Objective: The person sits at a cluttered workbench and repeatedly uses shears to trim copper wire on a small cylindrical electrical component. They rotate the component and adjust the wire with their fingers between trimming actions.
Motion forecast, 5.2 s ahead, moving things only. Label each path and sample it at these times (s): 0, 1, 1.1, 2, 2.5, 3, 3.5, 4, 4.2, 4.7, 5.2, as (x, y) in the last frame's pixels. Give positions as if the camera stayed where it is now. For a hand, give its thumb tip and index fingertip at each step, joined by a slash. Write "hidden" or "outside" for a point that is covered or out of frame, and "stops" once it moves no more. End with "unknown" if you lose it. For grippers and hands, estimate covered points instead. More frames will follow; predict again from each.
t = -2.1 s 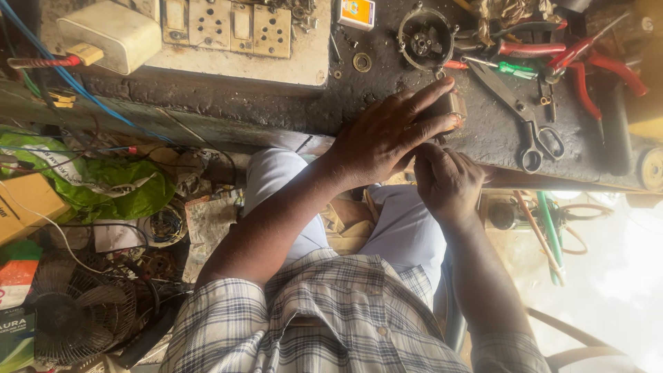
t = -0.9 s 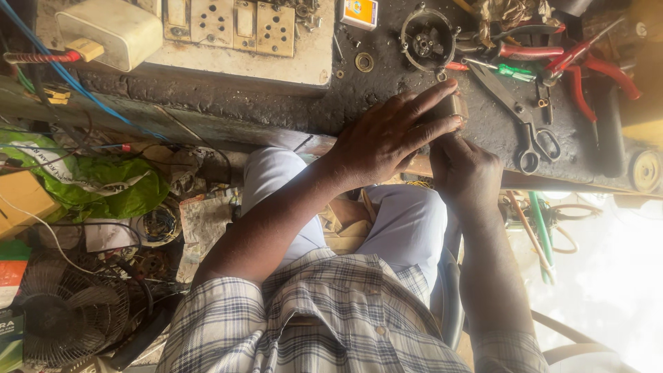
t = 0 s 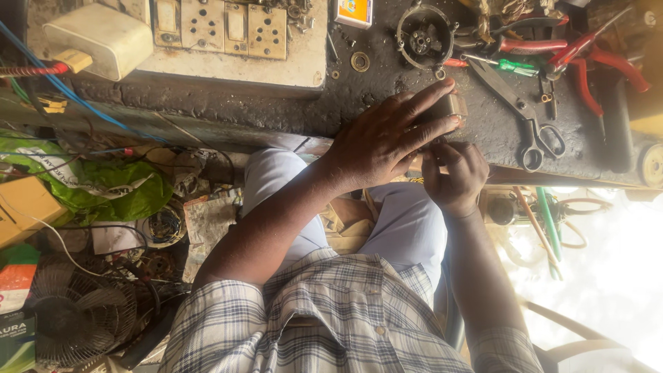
small motor stator with copper windings: (445, 112) (445, 113) (446, 113) (436, 114) (435, 115) (436, 115) (437, 115) (437, 117) (432, 116) (405, 106) (396, 104)
left hand: (422, 156)/(456, 117) (434, 159)/(456, 115) (425, 152)/(455, 116) (404, 149)/(442, 117) (404, 152)/(443, 116) (412, 159)/(444, 119) (419, 160)/(443, 120) (418, 161)/(443, 121) (408, 155)/(434, 113) (391, 137)/(410, 86) (383, 135)/(403, 87)
right hand: (430, 147)/(438, 147) (436, 139)/(447, 139) (436, 138)/(446, 138) (426, 155)/(440, 144) (418, 146)/(424, 138) (417, 149)/(423, 139) (418, 145)/(425, 141) (418, 144)/(425, 147) (444, 144)/(456, 144) (408, 128)/(425, 119) (406, 121)/(413, 115)

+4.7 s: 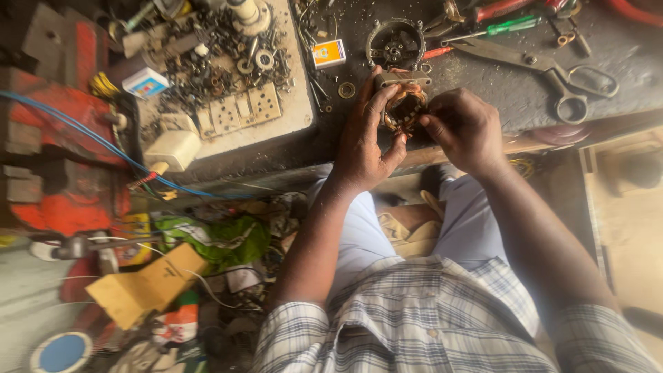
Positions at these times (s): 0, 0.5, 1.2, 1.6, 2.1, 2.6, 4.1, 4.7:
small motor stator with copper windings: (404, 102) (394, 104) (390, 102) (384, 93) (379, 93) (381, 93) (384, 95) (383, 117)
left hand: (401, 135)/(391, 85) (393, 135)/(386, 88) (401, 139)/(382, 80) (392, 126)/(391, 96) (379, 126)/(382, 108) (373, 127)/(383, 117) (378, 98)/(367, 64) (374, 127)/(353, 86)
right hand: (421, 119)/(435, 104) (413, 114)/(422, 106) (418, 123)/(416, 105) (415, 123)/(415, 105) (412, 126)/(413, 107) (410, 130)/(413, 113) (424, 118)/(440, 74) (419, 123)/(426, 112)

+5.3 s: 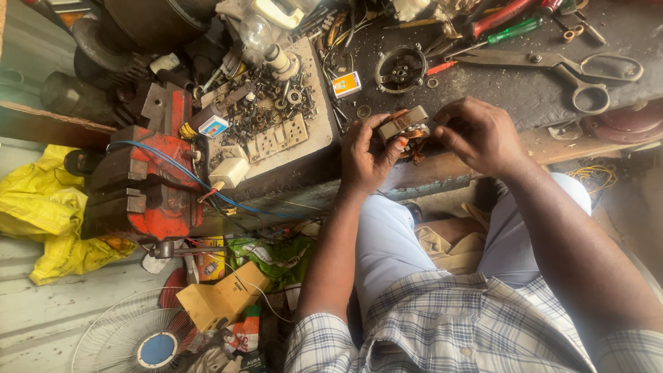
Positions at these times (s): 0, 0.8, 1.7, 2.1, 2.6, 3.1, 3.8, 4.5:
left hand: (404, 141)/(385, 113) (423, 149)/(386, 104) (411, 151)/(388, 108) (401, 143)/(390, 107) stops
right hand: (437, 132)/(441, 119) (436, 132)/(432, 120) (462, 168)/(456, 157) (440, 180)/(434, 147) (435, 184)/(430, 147) (436, 187)/(428, 146) (438, 180)/(425, 143) (435, 197)/(430, 147)

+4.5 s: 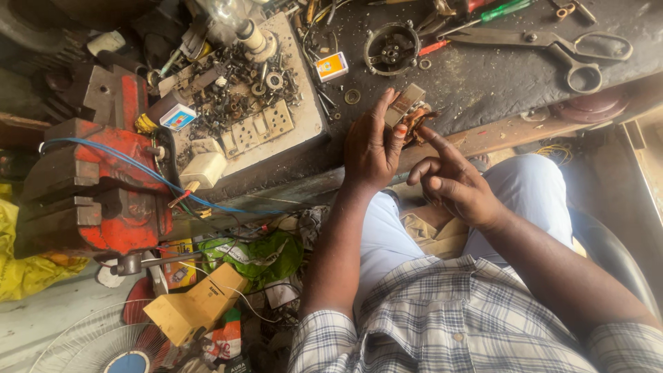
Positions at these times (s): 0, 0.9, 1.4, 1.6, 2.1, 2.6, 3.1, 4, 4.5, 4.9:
small motor stator with copper windings: (409, 112) (415, 109) (414, 108) (414, 107) (415, 107) (415, 107) (418, 104) (421, 106) (418, 105) (429, 94)
left hand: (403, 126)/(387, 89) (406, 122)/(393, 86) (406, 121)/(392, 87) (406, 120)/(393, 86) (407, 120)/(394, 85) (407, 121)/(394, 86) (413, 120)/(397, 84) (410, 115)/(396, 80) (406, 105)/(396, 72) (423, 88)/(414, 55)
right hand: (434, 182)/(422, 131) (412, 169)/(416, 120) (419, 176)/(424, 123) (419, 174)/(423, 121) (420, 176)/(422, 119) (421, 176)/(425, 118) (429, 173)/(430, 122) (451, 186)/(445, 175) (464, 194)/(459, 184) (455, 159)/(450, 149)

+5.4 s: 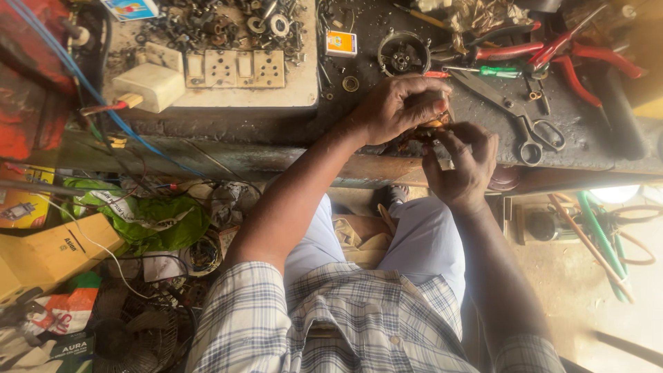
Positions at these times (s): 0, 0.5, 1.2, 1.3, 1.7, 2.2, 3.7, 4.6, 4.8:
left hand: (445, 107)/(453, 88) (441, 116)/(446, 95) (441, 118)/(446, 95) (441, 118)/(446, 95) (442, 118)/(446, 96) (439, 116)/(445, 97) (425, 118)/(431, 98) (437, 119)/(442, 92) (437, 122)/(443, 97)
right hand: (433, 148)/(442, 132) (421, 150)/(425, 142) (419, 153)/(419, 145) (418, 153)/(419, 145) (421, 154)/(419, 144) (418, 155)/(417, 143) (400, 169)/(402, 147) (466, 149)/(465, 152) (535, 159)/(537, 146)

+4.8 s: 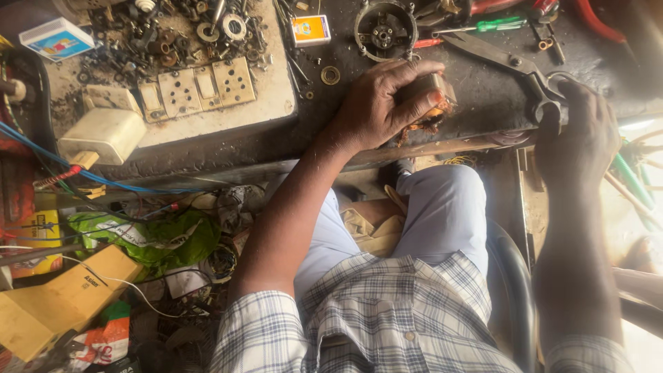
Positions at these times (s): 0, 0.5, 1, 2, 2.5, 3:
large metal shears: (521, 65) (529, 83) (490, 180) (442, 198) (439, 198) (428, 189)
left hand: (436, 100)/(439, 68) (440, 89)/(444, 58) (436, 84)/(442, 59) (434, 93)/(442, 67) stops
right hand: (552, 115)/(554, 100) (547, 142)/(554, 141) (495, 210)/(488, 210) (487, 235)/(454, 240) (484, 233)/(451, 242) (469, 218)/(434, 226)

